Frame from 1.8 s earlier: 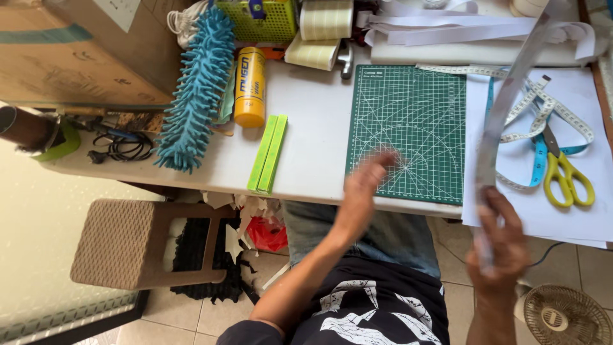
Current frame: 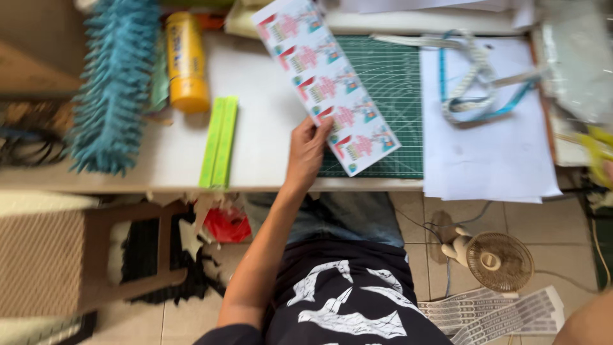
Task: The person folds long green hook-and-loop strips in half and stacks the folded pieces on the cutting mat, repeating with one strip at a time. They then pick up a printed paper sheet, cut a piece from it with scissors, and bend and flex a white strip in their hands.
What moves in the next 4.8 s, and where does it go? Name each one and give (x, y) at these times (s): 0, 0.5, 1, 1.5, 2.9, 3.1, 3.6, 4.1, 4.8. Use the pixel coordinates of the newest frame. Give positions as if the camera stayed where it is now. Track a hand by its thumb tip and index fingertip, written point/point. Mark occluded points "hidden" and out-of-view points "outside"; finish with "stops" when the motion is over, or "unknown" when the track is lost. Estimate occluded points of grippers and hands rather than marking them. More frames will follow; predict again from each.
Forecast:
printed paper strip with white back: (326, 84) (317, 77) (324, 91) (321, 95) (340, 105) (346, 108) (359, 110) stops
scissors with yellow-green handles: (589, 139) (516, 173) (432, 211) (396, 216) (473, 138) (438, 102) (400, 83) stops
left hand: (329, 119)/(337, 119) (325, 120)/(332, 123) (328, 121)/(335, 123) (325, 126)/(328, 127) (336, 133)/(338, 135) (341, 132)/(343, 132) (352, 136)/(349, 137) stops
right hand: (582, 167)/(588, 144) (586, 181)/(598, 161) (405, 242)/(399, 207) (379, 248)/(371, 214) (469, 163)/(478, 132) (442, 125)/(443, 96) (413, 102)/(409, 76) (415, 101)/(411, 75) (414, 102)/(419, 82)

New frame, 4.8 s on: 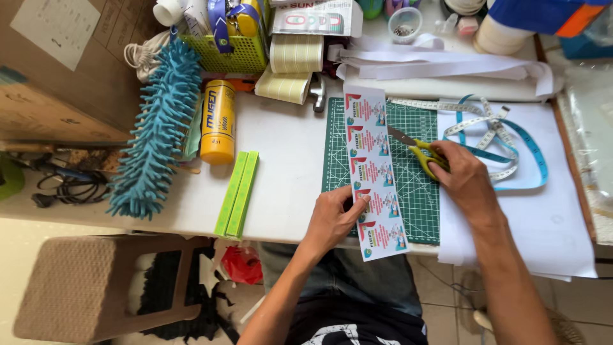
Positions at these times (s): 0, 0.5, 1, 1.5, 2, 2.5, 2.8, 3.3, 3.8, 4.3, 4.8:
printed paper strip with white back: (374, 172) (377, 175) (378, 174) (379, 175) (376, 177) (377, 176) (376, 177) (371, 177) (427, 268) (443, 322) (438, 319)
scissors with yellow-green handles: (418, 147) (408, 162) (403, 163) (405, 162) stops
left hand: (368, 197)/(365, 198) (366, 193)/(368, 189) (369, 194)/(372, 192) (368, 195)/(372, 193) (366, 195)/(368, 198) (366, 195)/(368, 200) (365, 196)/(368, 197) (360, 195)/(359, 197) (390, 287)/(389, 285) (366, 314)/(373, 304) (396, 281)/(325, 214)
right hand: (431, 164)/(436, 146) (426, 166)/(429, 155) (426, 159)/(427, 155) (430, 158)/(432, 155) (429, 160)/(431, 156) (429, 161)/(431, 156) (428, 161)/(430, 157) (533, 125)/(519, 126) (442, 208)/(483, 160) outside/(434, 237) (401, 298)/(451, 263)

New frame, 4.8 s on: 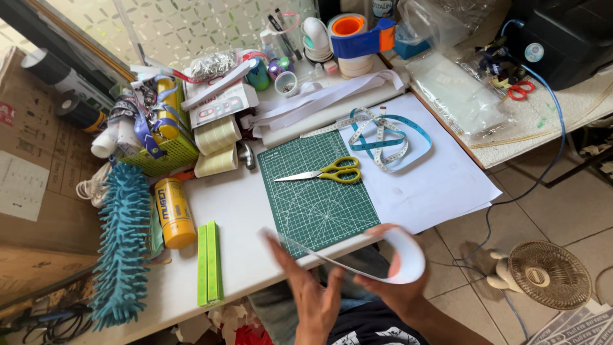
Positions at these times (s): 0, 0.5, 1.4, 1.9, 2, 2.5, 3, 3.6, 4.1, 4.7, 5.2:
printed paper strip with white back: (388, 278) (341, 309) (338, 296) (339, 299) (339, 290) (343, 312) (341, 320) (352, 325) (369, 307) (379, 280) (377, 289)
left hand: (347, 265)/(270, 239) (353, 310)/(304, 229) (348, 305)/(329, 276) (330, 300)/(310, 246) (335, 292)/(314, 248) (309, 296)/(325, 267) (278, 275)/(319, 276) (294, 268)/(336, 288) (345, 326)/(311, 227) (361, 295)/(330, 237) (380, 305)/(357, 274)
right hand: (356, 277)/(380, 231) (352, 330)/(337, 274) (350, 306)/(356, 284) (360, 309)/(343, 258) (361, 297)/(349, 251) (363, 311)/(354, 279) (361, 320)/(359, 296) (373, 325)/(370, 303) (390, 304)/(372, 230) (395, 275)/(401, 207) (385, 279)/(383, 216)

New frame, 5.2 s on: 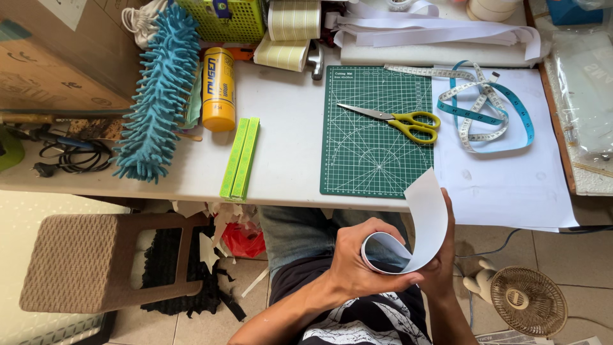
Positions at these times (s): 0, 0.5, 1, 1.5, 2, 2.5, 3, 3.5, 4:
printed paper strip with white back: (414, 263) (403, 281) (402, 287) (394, 287) (402, 281) (396, 283) (391, 285) stops
left hand: (419, 281)/(401, 241) (398, 280)/(371, 199) (387, 293)/(371, 213) (370, 262)/(374, 215) (372, 241)/(386, 186) (358, 226)/(381, 226) (351, 228)/(373, 228) stops
right hand: (429, 258)/(446, 194) (374, 285)/(405, 231) (386, 307)/(408, 229) (384, 305)/(397, 241) (403, 290)/(417, 230) (405, 287)/(409, 250) (397, 290)/(403, 252) stops

